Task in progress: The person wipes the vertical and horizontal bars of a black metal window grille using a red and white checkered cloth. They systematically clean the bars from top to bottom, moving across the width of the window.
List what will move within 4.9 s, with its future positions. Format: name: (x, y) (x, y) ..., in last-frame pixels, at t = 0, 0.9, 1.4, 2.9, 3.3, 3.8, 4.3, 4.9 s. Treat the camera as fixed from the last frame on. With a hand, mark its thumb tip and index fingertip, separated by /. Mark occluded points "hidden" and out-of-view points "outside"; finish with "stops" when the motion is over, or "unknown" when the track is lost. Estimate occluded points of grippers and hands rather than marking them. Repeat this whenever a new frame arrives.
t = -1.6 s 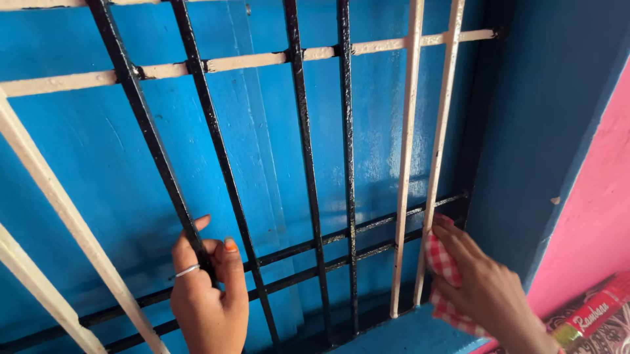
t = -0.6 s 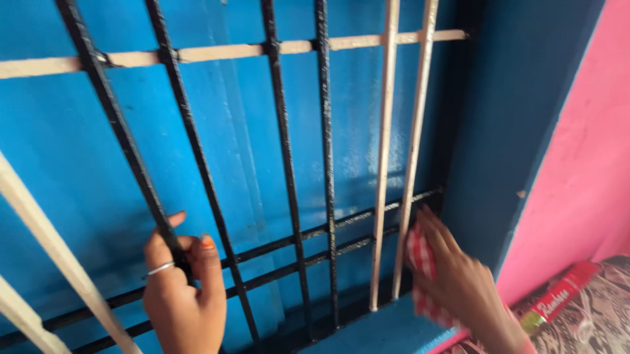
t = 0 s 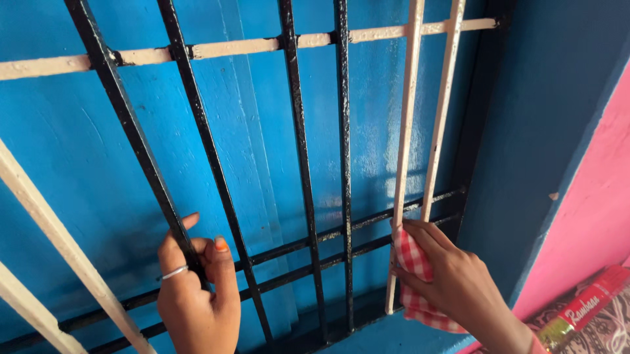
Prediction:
red and white checkered cloth: (416, 278) (419, 284) (416, 274) (368, 288) (367, 290) (363, 294) (371, 288) (373, 287)
left hand: (221, 241)/(192, 219) (215, 231)/(183, 209) stops
right hand: (388, 268)/(401, 220) (396, 252)/(400, 226) (392, 259)/(404, 220) (345, 280)/(361, 223) (344, 286)/(358, 225) (344, 293)/(357, 234) (345, 277)/(364, 225) (355, 274)/(365, 228)

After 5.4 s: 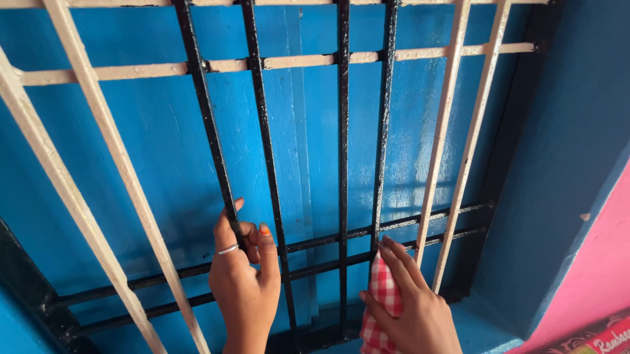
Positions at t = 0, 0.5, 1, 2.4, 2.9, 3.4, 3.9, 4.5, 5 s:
red and white checkered cloth: (382, 300) (400, 293) (359, 303) (396, 292) (400, 296) (359, 295) (328, 317) (303, 315) (287, 311)
left hand: (266, 230)/(240, 204) (265, 229)/(240, 202) (270, 231)/(244, 204) (256, 243)/(242, 221) (258, 244)/(254, 233) (224, 254)/(220, 235) (225, 251)/(224, 236) (169, 255)/(173, 243) (154, 258)/(158, 246)
right hand: (360, 293)/(378, 239) (381, 283)/(401, 234) (341, 305)/(354, 252) (387, 268)/(398, 249) (385, 294)/(390, 250) (343, 314)/(352, 264) (314, 336)/(322, 267) (279, 334)/(298, 262) (275, 348)/(280, 278)

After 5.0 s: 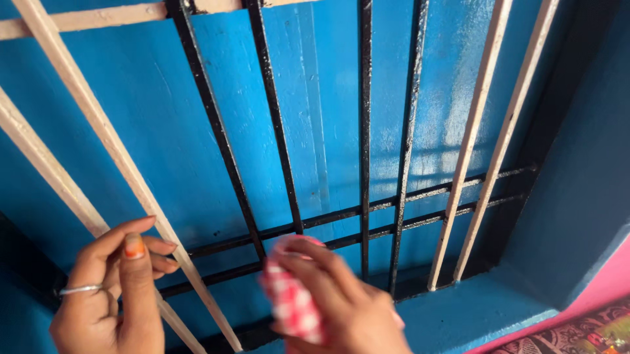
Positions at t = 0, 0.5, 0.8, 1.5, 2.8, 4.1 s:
red and white checkered cloth: (297, 295) (290, 306) (294, 307) (291, 305) (286, 278) (283, 285)
left hand: (137, 239)/(143, 223) (141, 236)/(150, 221) (132, 238)/(134, 225) (148, 238)/(154, 224) (146, 229)/(160, 217) (138, 227)/(157, 214)
right hand: (285, 333)/(289, 259) (276, 313)/(279, 253) (287, 332)/(284, 256) (273, 319)/(279, 251) (256, 292)/(270, 218) (253, 305)/(268, 220)

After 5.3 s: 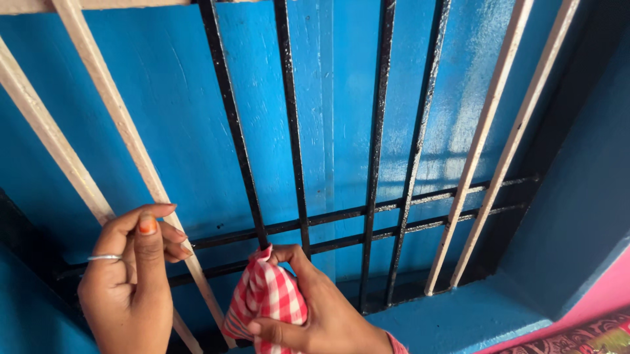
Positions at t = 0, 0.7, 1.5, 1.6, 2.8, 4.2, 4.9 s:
red and white checkered cloth: (266, 300) (268, 302) (242, 303) (238, 305) (285, 317) outside outside
left hand: (152, 218)/(167, 209) (156, 220)/(168, 209) (154, 224)/(167, 213) (164, 221)/(177, 208) (157, 193)/(135, 188) (140, 212)/(121, 213) (141, 232)/(101, 213)
right hand: (250, 329)/(262, 264) (257, 345)/(268, 272) (228, 337)/(224, 257) (224, 338)/(222, 252) (229, 315)/(228, 265) outside (404, 82)/outside

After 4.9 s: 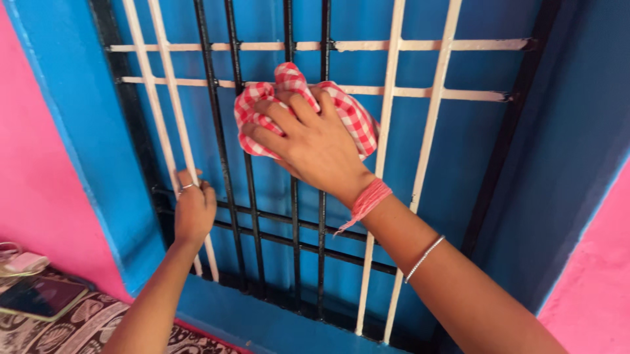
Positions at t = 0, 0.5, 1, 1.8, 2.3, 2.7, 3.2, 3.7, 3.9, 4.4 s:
red and white checkered cloth: (300, 113) (298, 113) (300, 114) (302, 111) (303, 125) (303, 177) (309, 141) (313, 120) (314, 121) (315, 134)
left hand: (205, 185)/(195, 171) (202, 186)/(196, 172) (203, 187)/(198, 175) (209, 186)/(205, 174) (206, 184)/(202, 171) (207, 184)/(203, 170) (209, 182)/(204, 167) (213, 186)/(207, 169) stops
right hand: (270, 151)/(248, 124) (269, 153)/(243, 125) (273, 153)/(245, 129) (278, 139)/(259, 119) (282, 153)/(257, 132) (284, 201)/(259, 185) (288, 171)/(264, 147) (293, 153)/(266, 118) (295, 154)/(266, 118) (285, 166)/(267, 133)

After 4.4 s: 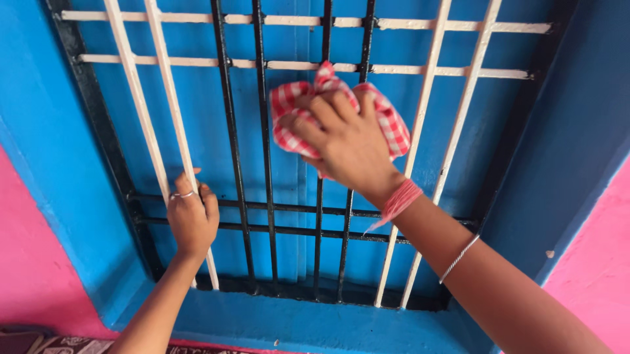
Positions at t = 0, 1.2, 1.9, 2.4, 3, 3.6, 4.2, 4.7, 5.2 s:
red and white checkered cloth: (337, 116) (340, 38) (344, 40) (354, 22) (349, 28) (353, 32) (358, 37) (335, 150) outside
left hand: (203, 187)/(196, 168) (202, 84)/(194, 70) (245, 17)/(242, 8) (269, 13)/outside (278, 51)/(271, 5) (277, 36)/(277, 9) (280, 37)/(276, 17) (271, 10)/(274, 1) (269, 8)/outside
right hand: (300, 154)/(285, 118) (278, 37)/outside (300, 26)/(307, 4) (290, 27)/outside (289, 23)/outside unknown

